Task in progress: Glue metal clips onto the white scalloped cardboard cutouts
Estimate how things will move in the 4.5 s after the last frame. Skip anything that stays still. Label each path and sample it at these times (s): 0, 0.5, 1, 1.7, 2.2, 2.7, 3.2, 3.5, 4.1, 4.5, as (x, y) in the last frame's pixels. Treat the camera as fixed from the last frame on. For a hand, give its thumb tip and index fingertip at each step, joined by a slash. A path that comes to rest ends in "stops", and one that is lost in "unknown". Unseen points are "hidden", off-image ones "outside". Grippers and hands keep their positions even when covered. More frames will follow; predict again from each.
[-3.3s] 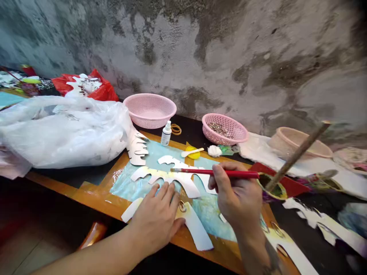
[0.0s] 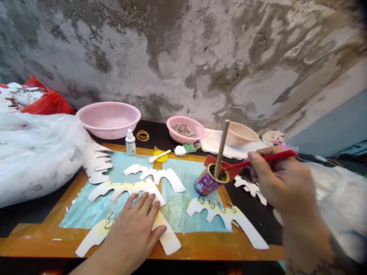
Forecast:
red paintbrush: (256, 160) (228, 176) (195, 195) (175, 180) (177, 181) (171, 183) (163, 183) (162, 184) (174, 182) (178, 179)
left hand: (164, 222)/(161, 203) (161, 225)/(159, 205) (164, 231)/(158, 206) (166, 232)/(161, 203) (166, 233)/(161, 202) stops

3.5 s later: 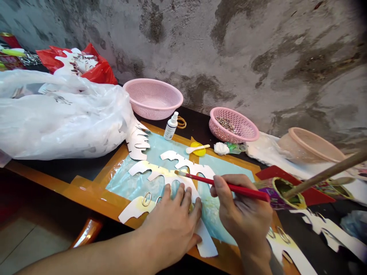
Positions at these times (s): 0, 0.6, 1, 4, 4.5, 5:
red paintbrush: (221, 184) (238, 186) (240, 184) (341, 192) (298, 204) (256, 215)
left hand: (205, 237)/(201, 199) (210, 240)/(200, 201) (210, 239)/(201, 200) (174, 202)/(170, 186) (163, 209)/(165, 187) (168, 218)/(167, 192)
right hand: (219, 179)/(219, 185) (232, 175)/(231, 186) (235, 175)/(235, 185) outside unknown

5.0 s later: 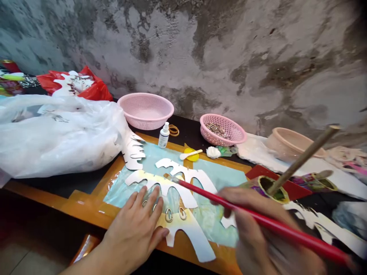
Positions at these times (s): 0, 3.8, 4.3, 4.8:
red paintbrush: (252, 216) (331, 222) stops

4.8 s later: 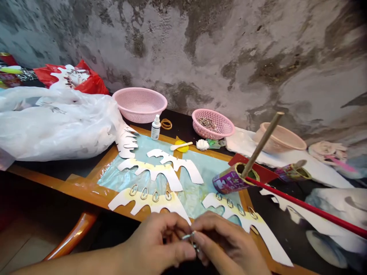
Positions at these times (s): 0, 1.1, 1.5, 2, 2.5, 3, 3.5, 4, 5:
white scalloped cardboard cutout: (153, 168) (153, 168) (154, 169) (166, 175) (163, 173) stops
oval metal clip: hidden (181, 173) (187, 184) (205, 198) (183, 173) (177, 171) stops
oval metal clip: (188, 237) (163, 226) (155, 222) hidden hidden hidden hidden hidden (166, 192)
left hand: (195, 252)/(192, 241) (165, 205)/(170, 200) (151, 224)/(153, 225) (156, 236)/(172, 237) (182, 222)/(191, 200) (179, 224)/(186, 202) (181, 219)/(188, 196) (178, 223)/(184, 199) (169, 165)/(183, 178)

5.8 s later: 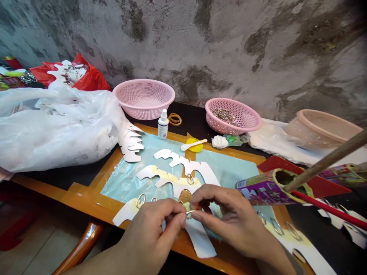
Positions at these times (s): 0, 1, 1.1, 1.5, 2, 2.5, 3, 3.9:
oval metal clip: (190, 213) (180, 178) stops
left hand: (185, 211)/(184, 225) (194, 240)/(189, 205) (195, 240)/(189, 205) (194, 239)/(189, 205) (191, 232)/(188, 204) (192, 234)/(189, 206) (197, 235)/(192, 205) (210, 238)/(201, 206)
right hand: (194, 209)/(193, 206) (179, 170)/(176, 173) (179, 171)/(177, 173) (187, 197)/(178, 183) (185, 195)/(177, 182) (184, 194)/(177, 183) (212, 185)/(202, 176) (198, 193)/(189, 185)

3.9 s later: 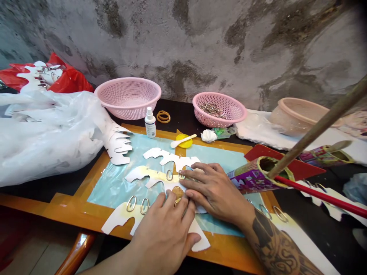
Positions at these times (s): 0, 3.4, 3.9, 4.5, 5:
oval metal clip: hidden (253, 257) (226, 199) (204, 188) (160, 174)
left hand: (201, 233)/(192, 202) (130, 173)/(132, 166) (119, 182)/(122, 179) (118, 202)/(124, 193) (123, 220)/(131, 196)
right hand: (188, 190)/(179, 182) (259, 242)/(260, 245) (222, 202)/(229, 207) (200, 185)/(204, 184) (158, 173)/(161, 174)

